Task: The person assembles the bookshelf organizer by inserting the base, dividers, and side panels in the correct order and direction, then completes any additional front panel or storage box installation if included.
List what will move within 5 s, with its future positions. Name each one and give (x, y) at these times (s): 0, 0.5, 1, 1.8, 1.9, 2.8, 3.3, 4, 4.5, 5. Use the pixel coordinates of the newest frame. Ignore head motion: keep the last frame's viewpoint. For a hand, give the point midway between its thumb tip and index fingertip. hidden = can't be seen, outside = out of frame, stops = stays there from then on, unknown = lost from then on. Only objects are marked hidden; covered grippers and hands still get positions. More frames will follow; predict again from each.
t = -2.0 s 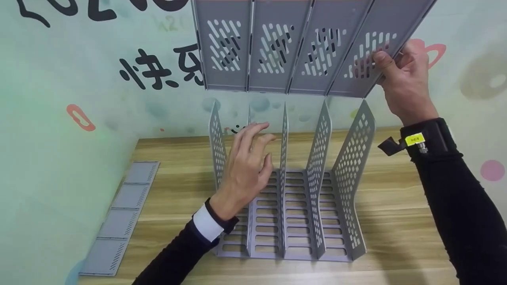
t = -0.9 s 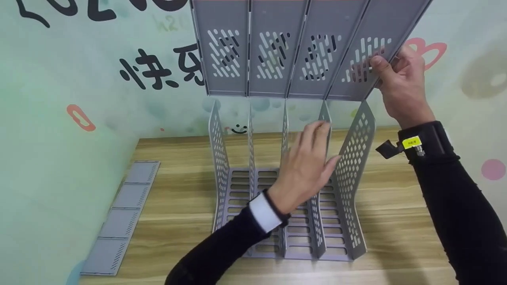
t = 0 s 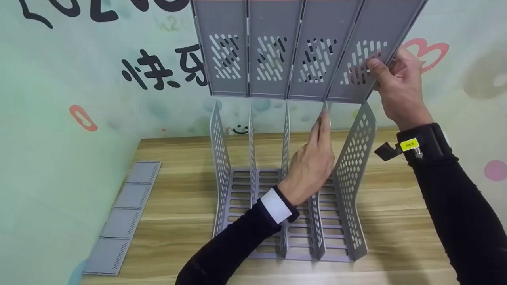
left hand: (326, 124) (327, 123) (329, 124) (330, 125) (330, 125) (329, 126) (329, 126) (329, 126) (290, 124) (284, 131)

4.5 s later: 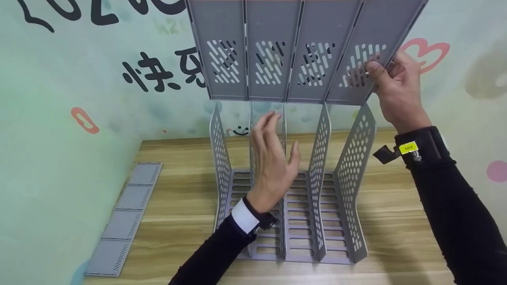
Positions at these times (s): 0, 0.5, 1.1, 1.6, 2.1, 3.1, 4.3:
left hand: (289, 124) (283, 130) (285, 130) (284, 131) (284, 131) (284, 131) (245, 120)

